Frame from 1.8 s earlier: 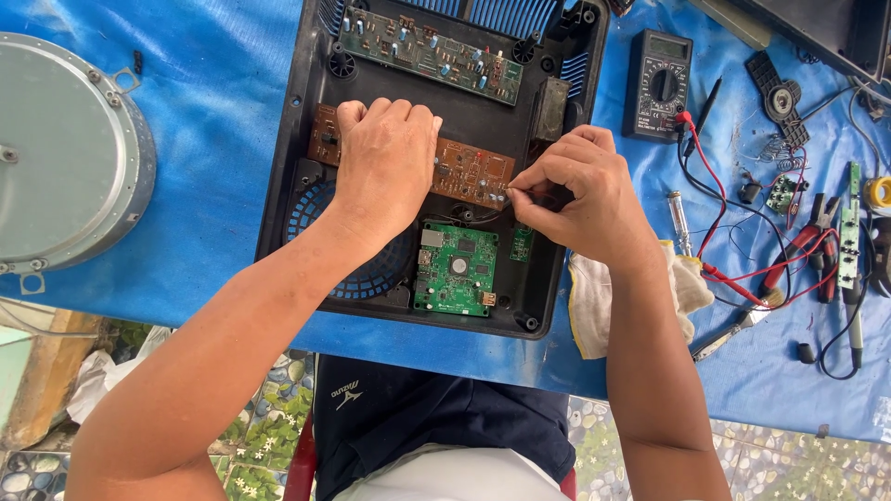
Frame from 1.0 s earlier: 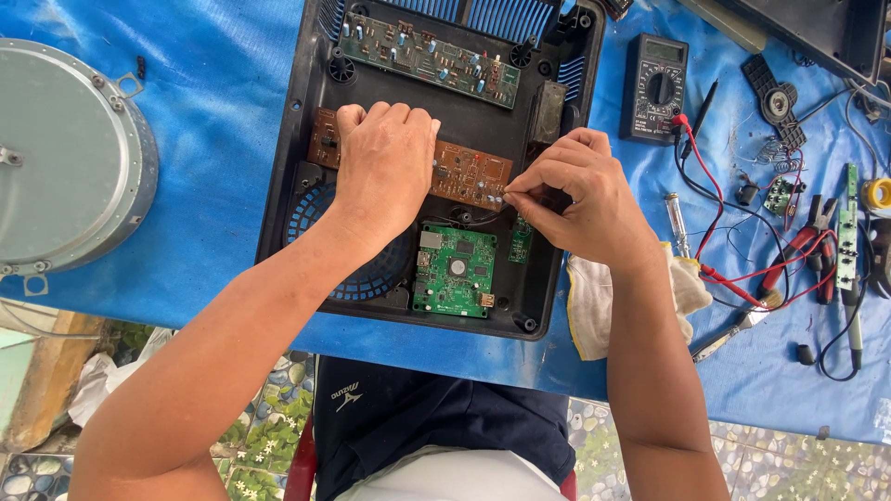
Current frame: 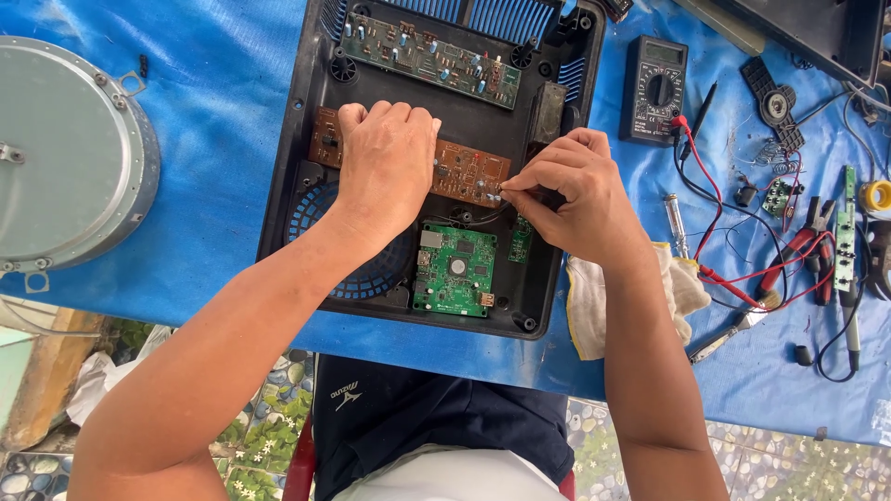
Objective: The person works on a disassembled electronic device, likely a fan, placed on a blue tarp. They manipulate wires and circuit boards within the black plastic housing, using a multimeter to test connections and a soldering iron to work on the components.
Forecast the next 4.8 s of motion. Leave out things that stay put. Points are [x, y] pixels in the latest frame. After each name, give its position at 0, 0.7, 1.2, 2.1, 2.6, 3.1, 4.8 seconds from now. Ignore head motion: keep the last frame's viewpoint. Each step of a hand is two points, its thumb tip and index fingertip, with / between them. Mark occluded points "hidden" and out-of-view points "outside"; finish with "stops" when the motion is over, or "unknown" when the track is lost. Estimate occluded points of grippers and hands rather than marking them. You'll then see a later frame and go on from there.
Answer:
thin red and black wire: [496, 216] [493, 215] [498, 212] [501, 208] [537, 189] stops
left hand: [443, 128]/[429, 130] [440, 126]/[421, 148] [437, 124]/[422, 142] [390, 130]/[408, 133] [325, 145]/[292, 122] [210, 297]/[208, 261] unknown
right hand: [506, 188]/[509, 191] [503, 186]/[502, 187] [505, 178]/[505, 174] [496, 190]/[508, 170] [523, 129]/[524, 102] [518, 106]/[528, 73] [810, 352]/[825, 344]

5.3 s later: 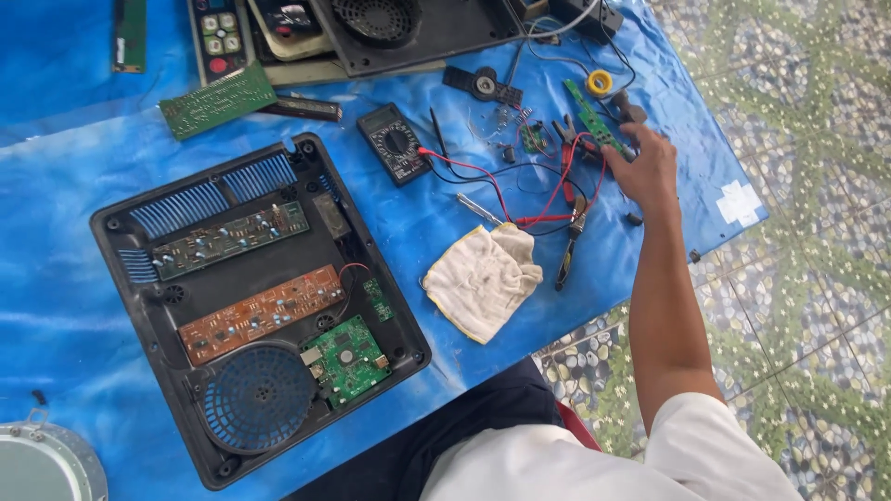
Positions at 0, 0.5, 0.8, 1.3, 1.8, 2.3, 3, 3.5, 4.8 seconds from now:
long narrow green circuit board: [594, 121] [601, 129] [603, 126] [361, 197] [252, 281] stops
right hand: [605, 149]/[622, 128] [631, 143]/[630, 132] [620, 136]/[626, 123] [412, 189]/[400, 179] [281, 272]/[264, 256] [291, 270]/[278, 256] [301, 237]/[276, 213] [307, 252]/[285, 232] [479, 142]/[481, 137]

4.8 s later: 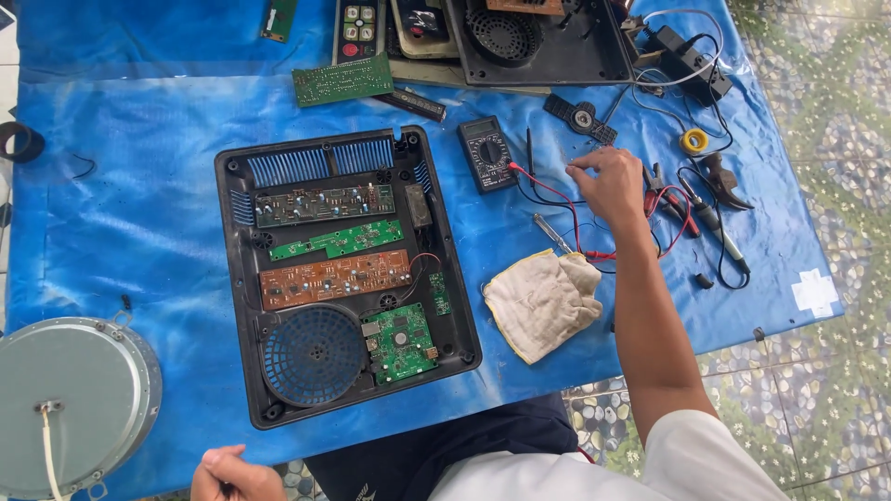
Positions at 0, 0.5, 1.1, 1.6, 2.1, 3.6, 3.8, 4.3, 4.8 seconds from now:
short white wire: hidden [504, 201] [370, 289] [409, 311] [433, 254] [412, 400] [413, 402] [393, 419] [387, 420]
left hand: [203, 454]/[245, 455] [287, 404]/[284, 386] [384, 333]/[398, 320] [397, 353]/[412, 337] [384, 388]/[398, 374] [390, 392]/[409, 418] [391, 397]/[407, 422] [375, 416]/[392, 434] [370, 419]/[387, 435]
right hand: [568, 167]/[571, 164] [510, 200]/[508, 191] [382, 324]/[375, 320] [416, 281]/[411, 279] [460, 226]/[454, 232] [388, 326]/[377, 322] [382, 271]/[375, 267] [376, 248]/[363, 231] [383, 244]/[377, 227]

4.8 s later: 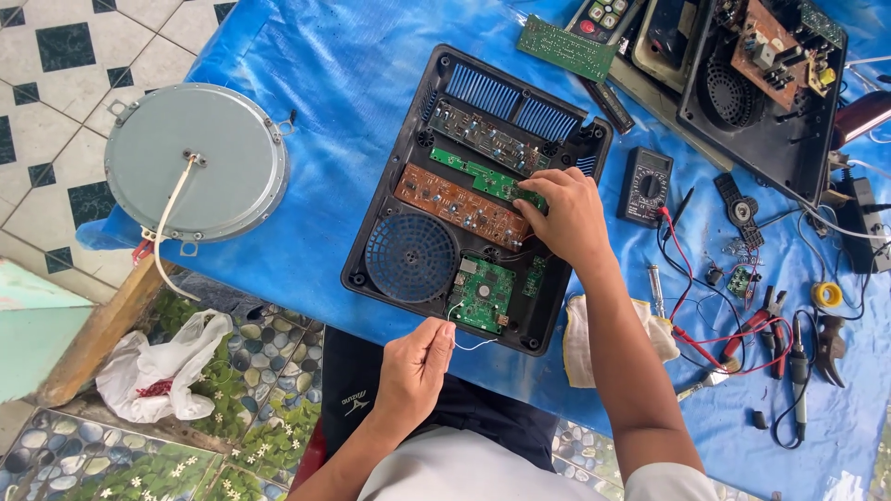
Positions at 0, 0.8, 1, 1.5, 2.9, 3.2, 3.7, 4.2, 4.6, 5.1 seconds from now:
short white wire: [459, 344] [461, 343] [459, 344] [459, 343] [483, 335] [484, 335] [517, 308] [563, 214] [522, 207] [530, 208]
left hand: [449, 333]/[450, 356] [451, 330]/[453, 353] [449, 331]/[453, 353] [446, 330]/[451, 352] [475, 328]/[486, 339] [474, 331]/[480, 340] [485, 337]/[489, 338] [445, 322]/[456, 331] [361, 260]/[373, 268] [472, 210]/[472, 187]
right hand: [517, 203]/[521, 186] [519, 205]/[522, 185] [532, 189]/[538, 169] [540, 182]/[548, 148] [480, 323]/[466, 312] [490, 324]/[478, 309] [548, 295]/[542, 287] [578, 221]/[575, 200] [533, 208]/[532, 201] [541, 214]/[538, 203]

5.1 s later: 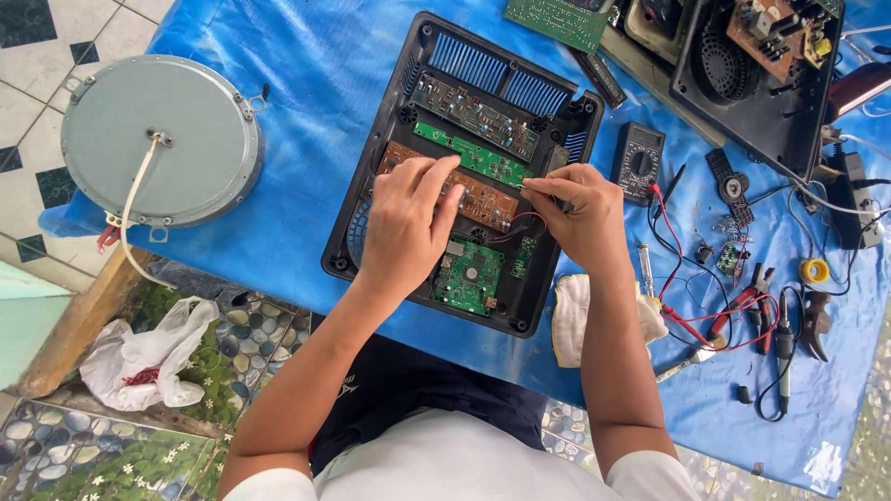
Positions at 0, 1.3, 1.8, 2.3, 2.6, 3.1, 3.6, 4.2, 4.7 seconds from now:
short white wire: [519, 186] [646, 223] [521, 196] [512, 196] [510, 197] [512, 200] [512, 199] [511, 199] hidden
left hand: [458, 188]/[457, 164] [349, 190]/[354, 183] [466, 168]/[468, 141] [460, 203]/[474, 163] [455, 211]/[473, 173] [461, 208]/[473, 178] stops
right hand: [531, 193]/[527, 181] [653, 232]/[661, 230] [532, 200]/[529, 194] [518, 202]/[518, 197] [518, 203]/[518, 200] [517, 205]/[522, 205] [519, 204]/[524, 206] [518, 205]/[519, 204] [513, 202]/[513, 200]

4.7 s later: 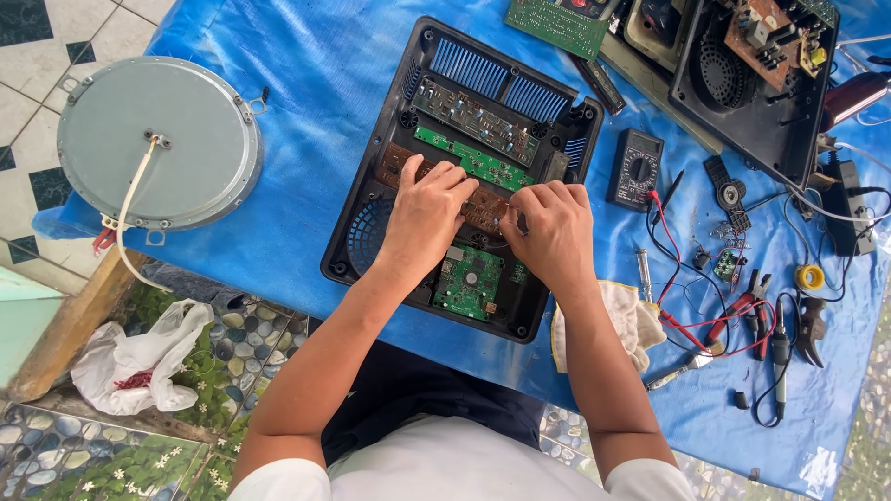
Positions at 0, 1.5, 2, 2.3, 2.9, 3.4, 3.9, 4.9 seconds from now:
short white wire: hidden [502, 205] [522, 205] [529, 207] [531, 201] [522, 210] stops
left hand: [466, 213]/[476, 184] [450, 212]/[474, 187] [456, 216]/[474, 196] [450, 217]/[472, 198] [452, 215]/[474, 196] [454, 216]/[475, 196] [451, 220]/[475, 197] [480, 173]/[501, 157]
right hand: [514, 209]/[514, 207] [511, 204]/[505, 200] [522, 213]/[519, 193] [550, 215]/[542, 204] [562, 189]/[551, 191] [537, 194]/[522, 190] [536, 188]/[527, 184] [531, 189]/[527, 186]

